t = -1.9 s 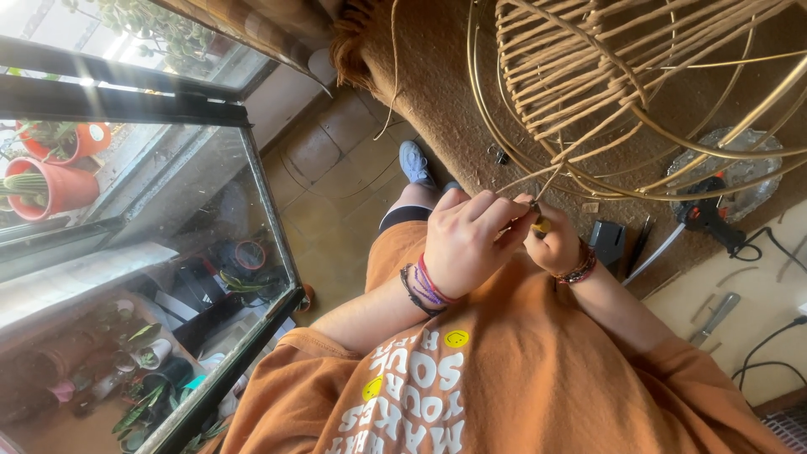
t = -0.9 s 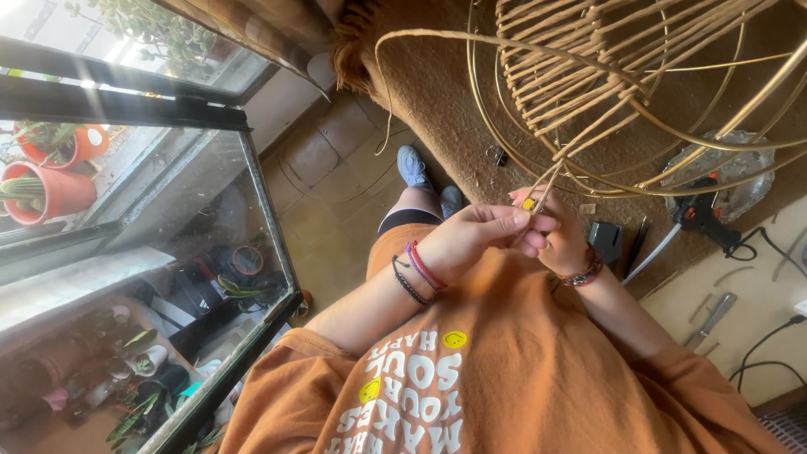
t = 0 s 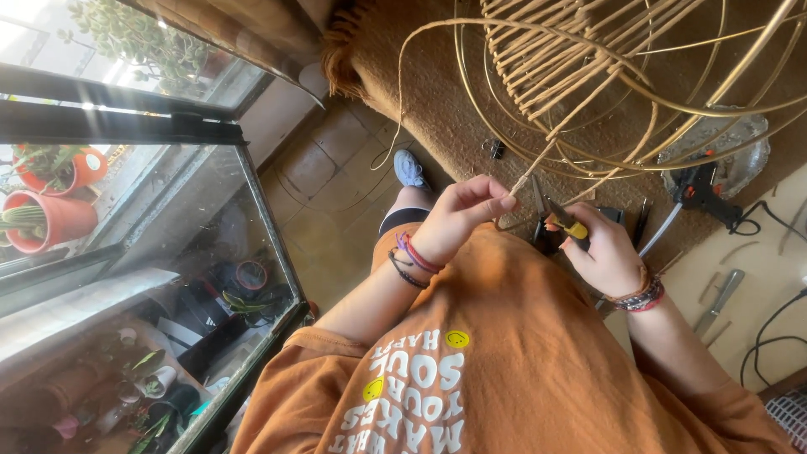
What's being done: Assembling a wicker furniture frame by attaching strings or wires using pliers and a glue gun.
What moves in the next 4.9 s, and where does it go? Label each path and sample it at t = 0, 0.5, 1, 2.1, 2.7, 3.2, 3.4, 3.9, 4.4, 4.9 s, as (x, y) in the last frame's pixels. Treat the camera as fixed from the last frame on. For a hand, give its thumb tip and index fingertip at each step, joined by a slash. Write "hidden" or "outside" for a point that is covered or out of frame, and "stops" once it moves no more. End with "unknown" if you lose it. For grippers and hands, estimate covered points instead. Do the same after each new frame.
yellow and black needle-nose pliers: (570, 226) (594, 232) (604, 217) (583, 224) (585, 218) (580, 219) (577, 224) (575, 224) (577, 227) (581, 221)
long tan wicker cord: (605, 50) (604, 54) (610, 33) (610, 43) (614, 57) (607, 44) (608, 40) (613, 39) (616, 46) (613, 57)
left hand: (516, 202)/(513, 203) (520, 202)/(538, 206) (526, 205)/(516, 202) (529, 214)/(520, 207) (520, 208)/(516, 195) (509, 188)/(507, 204) (514, 193)/(511, 206) (513, 194)/(506, 210) (513, 198)/(513, 212) (519, 197)/(541, 209)
right hand: (564, 236)/(550, 218) (586, 239)/(573, 220) (643, 228)/(628, 199) (594, 242)/(586, 206) (595, 234)/(594, 202) (595, 239)/(587, 206) (592, 245)/(581, 209) (593, 247)/(585, 210) (596, 250)/(589, 216) (597, 239)/(589, 204)

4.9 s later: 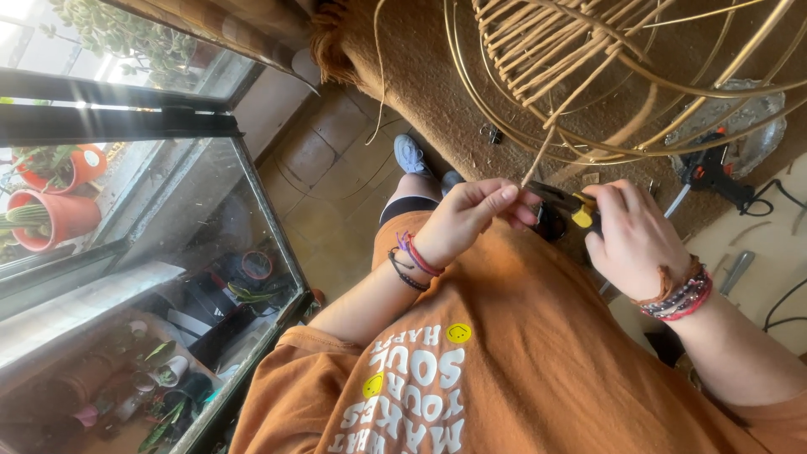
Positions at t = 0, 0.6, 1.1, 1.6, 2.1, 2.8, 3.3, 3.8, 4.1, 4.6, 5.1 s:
yellow and black needle-nose pliers: (581, 209) (598, 209) (587, 211) (602, 207) (727, 207) (798, 152) (775, 185) (632, 205) (625, 205) (629, 204) (633, 202)
long tan wicker cord: (613, 35) (614, 33) (605, 34) (609, 35) (605, 36) (601, 39) (594, 41) (599, 36) stops
left hand: (513, 190)/(537, 201) (508, 181)/(507, 174) (510, 186)/(505, 195) (511, 186)/(498, 149) (539, 205)/(567, 189) (588, 160)/(622, 134) (587, 138)/(592, 130) (594, 142)/(600, 136) (595, 145)/(604, 140) (599, 143)/(607, 142) (600, 147)/(615, 136)
right hand: (598, 229)/(590, 192) (610, 231)/(604, 192) (587, 232)/(576, 198) (587, 220)/(576, 226) (676, 242)/(665, 205) (724, 177)/(757, 87) (705, 201)/(758, 119) (626, 212)/(626, 194) (621, 215)/(625, 185) (629, 214)/(629, 183) (621, 223)/(608, 201)

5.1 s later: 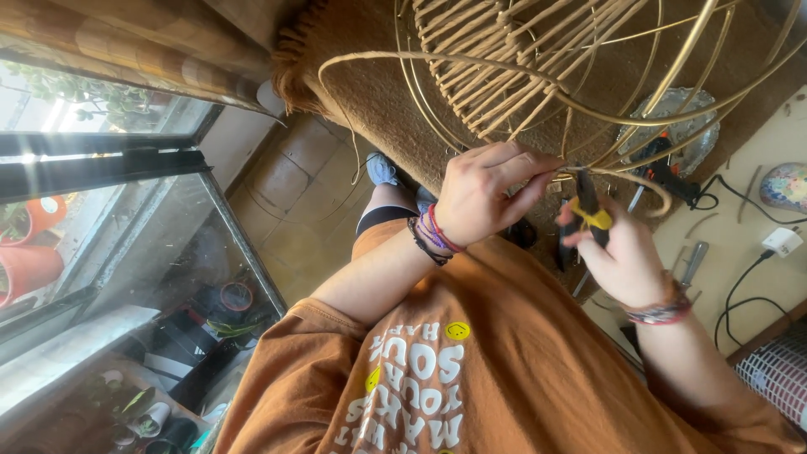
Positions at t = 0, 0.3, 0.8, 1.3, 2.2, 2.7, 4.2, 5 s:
yellow and black needle-nose pliers: (590, 214) (595, 236) (583, 240) (590, 231) (601, 215) (601, 208) (573, 267) (564, 239)
long tan wicker cord: (542, 77) (541, 85) (538, 86) (539, 91) (531, 81) (531, 86) (555, 85) (558, 72)
left hand: (550, 175)/(562, 165) (552, 175)/(562, 169) (551, 179)/(564, 168) (552, 184)/(562, 168) (550, 177)/(567, 163) (552, 175)/(561, 163) (506, 199)/(532, 209) (485, 216)/(467, 189)
right hand: (582, 235)/(567, 215) (594, 269)/(565, 261) (579, 271)/(558, 268) (602, 254)/(576, 261) (614, 229)/(614, 195) (622, 215)/(621, 189) (587, 253)/(561, 230) (559, 255)/(575, 238)

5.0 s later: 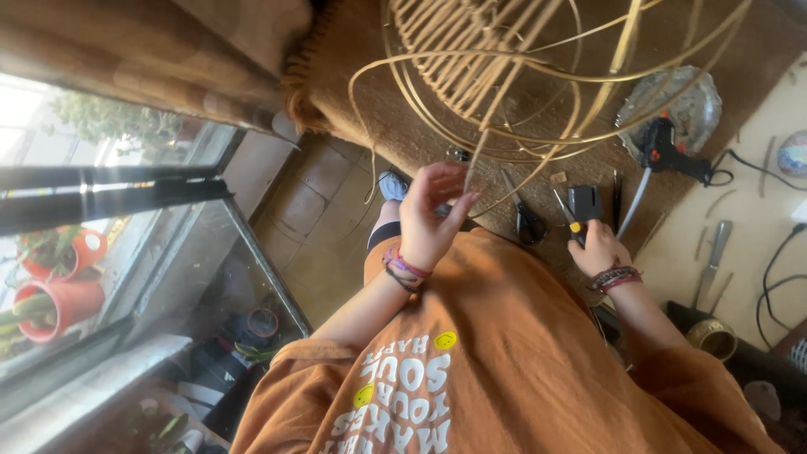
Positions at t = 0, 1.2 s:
long tan wicker cord: (542, 63) (406, 165)
left hand: (480, 193)/(459, 169) (578, 198)/(570, 187)
right hand: (572, 245)/(587, 227) (644, 207)/(667, 184)

